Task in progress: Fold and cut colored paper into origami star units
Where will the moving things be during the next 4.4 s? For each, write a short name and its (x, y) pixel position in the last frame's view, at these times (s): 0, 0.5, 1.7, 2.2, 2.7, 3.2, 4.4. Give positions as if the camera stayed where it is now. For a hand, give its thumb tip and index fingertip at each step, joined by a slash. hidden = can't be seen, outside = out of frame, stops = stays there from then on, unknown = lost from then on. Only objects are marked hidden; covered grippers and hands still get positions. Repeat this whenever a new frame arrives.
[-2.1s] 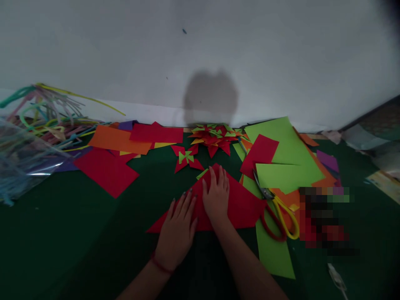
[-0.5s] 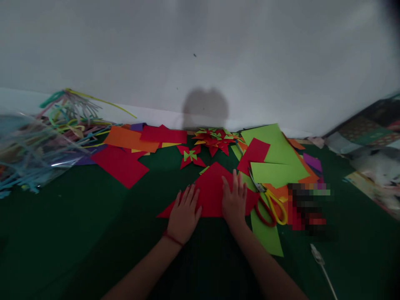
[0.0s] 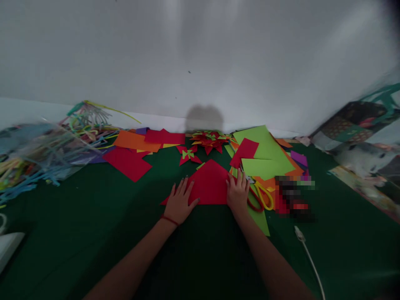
large folded red paper sheet: (207, 187) (206, 187) (207, 186) (210, 194) stops
left hand: (198, 198)/(195, 181) (177, 199)/(169, 184) (199, 208)/(206, 205) (197, 216)/(203, 200) (198, 214)/(202, 197) (198, 216)/(201, 198) (203, 237)/(214, 220)
right hand: (228, 181)/(229, 174) (225, 182)/(230, 172) (223, 209)/(218, 198) (228, 212)/(217, 204) (212, 198)/(202, 188) (213, 182)/(210, 178) (234, 205)/(233, 203)

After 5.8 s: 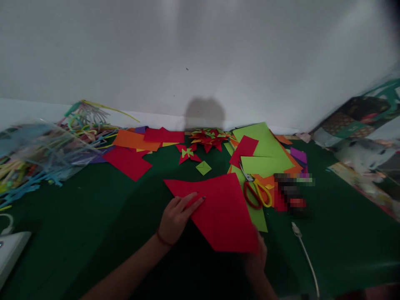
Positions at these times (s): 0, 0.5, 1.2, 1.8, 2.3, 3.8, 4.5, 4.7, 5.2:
large folded red paper sheet: (219, 208) (200, 227) (199, 223) (199, 220) (198, 203) (199, 200) stops
left hand: (191, 208)/(203, 197) (185, 209)/(198, 206) (156, 236)/(174, 223) (164, 230)/(172, 225) (167, 221)/(166, 223) (192, 219)/(196, 202) (192, 217)/(197, 201) (193, 217)/(197, 201) (199, 204)/(202, 192)
right hand: (250, 232)/(239, 221) (225, 206)/(214, 206) (224, 213)/(211, 210) (227, 223)/(218, 220) (222, 211)/(223, 215) (221, 208)/(224, 213) stops

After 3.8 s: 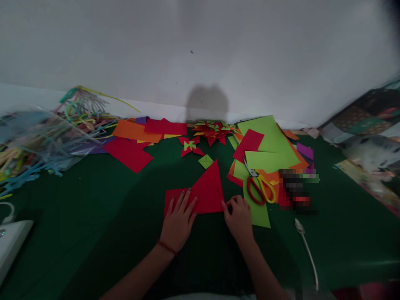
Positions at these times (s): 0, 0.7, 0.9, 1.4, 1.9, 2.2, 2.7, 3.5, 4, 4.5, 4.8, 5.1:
left hand: (195, 212)/(199, 196) (194, 211)/(199, 195) (196, 211)/(199, 195) (201, 198)/(205, 186) (201, 198)/(207, 186) (201, 199)/(207, 187) (201, 199)/(205, 187) (183, 199)/(178, 182) (205, 198)/(205, 185) (189, 200)/(185, 184) (189, 200)/(182, 183) (180, 200)/(171, 185)
right hand: (224, 202)/(226, 208) (227, 203)/(226, 206) (226, 203)/(227, 205) (226, 203)/(227, 206) (226, 203)/(227, 205) (218, 193)/(219, 181) (207, 185)/(209, 173) (205, 185)/(209, 172) (208, 186)/(209, 174) (209, 185)/(212, 175) (215, 184)/(214, 175) (215, 184)/(214, 175)

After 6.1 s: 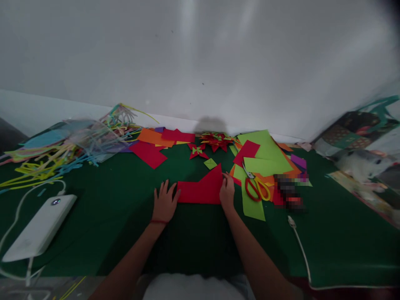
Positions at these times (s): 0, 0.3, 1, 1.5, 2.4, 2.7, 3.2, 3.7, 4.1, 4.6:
large folded red paper sheet: (205, 188) (205, 192) (206, 192) (206, 194) (207, 190) (206, 191) (206, 193) (208, 198) (213, 180) (220, 182)
left hand: (179, 192)/(176, 184) (181, 199)/(179, 199) (172, 192)/(174, 197) (183, 200)/(181, 188) (209, 204)/(214, 192) (208, 204)/(212, 191) (195, 203)/(193, 186) (196, 197)/(196, 198) (202, 184)/(202, 186) (204, 182)/(206, 183)
right hand: (226, 179)/(222, 174) (230, 182)/(226, 175) (234, 196)/(233, 191) (227, 198)/(228, 200) (216, 184)/(218, 175) (213, 183)/(215, 174) (221, 180)/(221, 173) (231, 184)/(231, 179) (240, 186)/(243, 183) (228, 183)/(225, 183)

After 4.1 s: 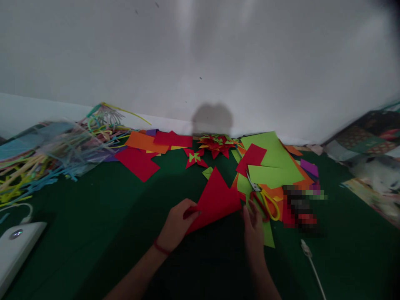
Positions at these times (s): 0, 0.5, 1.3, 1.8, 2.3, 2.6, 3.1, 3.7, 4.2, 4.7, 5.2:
large folded red paper sheet: (212, 203) (221, 204) (207, 205) (205, 189) (212, 205) (212, 207) (196, 193) (207, 206) stops
left hand: (199, 210)/(200, 211) (202, 207)/(204, 206) (198, 203)/(199, 203) (194, 198)/(195, 199) (187, 197)/(173, 185) (201, 208)/(204, 191) (206, 214)/(211, 198) (208, 213)/(209, 196) (194, 194)/(195, 180) (205, 205)/(206, 190) (177, 187)/(172, 173)
right hand: (245, 208)/(249, 200) (231, 206)/(227, 202) (224, 192)/(219, 188) (212, 205)/(220, 186) (225, 202)/(224, 203) (225, 204)/(224, 202) (193, 203)/(194, 188) (214, 196)/(210, 185) (214, 196)/(210, 185) (210, 182)/(211, 174) (211, 182)/(211, 173)

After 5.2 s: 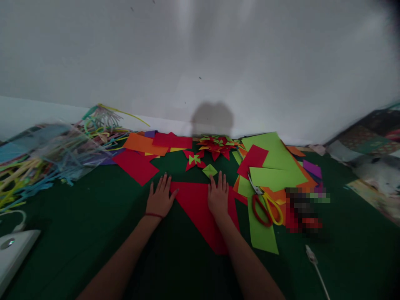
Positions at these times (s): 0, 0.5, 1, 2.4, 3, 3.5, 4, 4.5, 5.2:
large folded red paper sheet: (206, 211) (207, 210) (207, 210) (217, 227) (212, 224) (207, 239) (203, 246) (195, 248) (206, 233)
left hand: (177, 190)/(171, 176) (208, 230)/(208, 208) (213, 247)/(211, 214) unknown
right hand: (211, 186)/(211, 176) (211, 186)/(210, 176) (214, 185)/(215, 176) (210, 197)/(215, 197) (223, 195)/(224, 199) (220, 202)/(217, 203) (214, 196)/(211, 199) (215, 189)/(212, 190) (239, 176)/(231, 176)

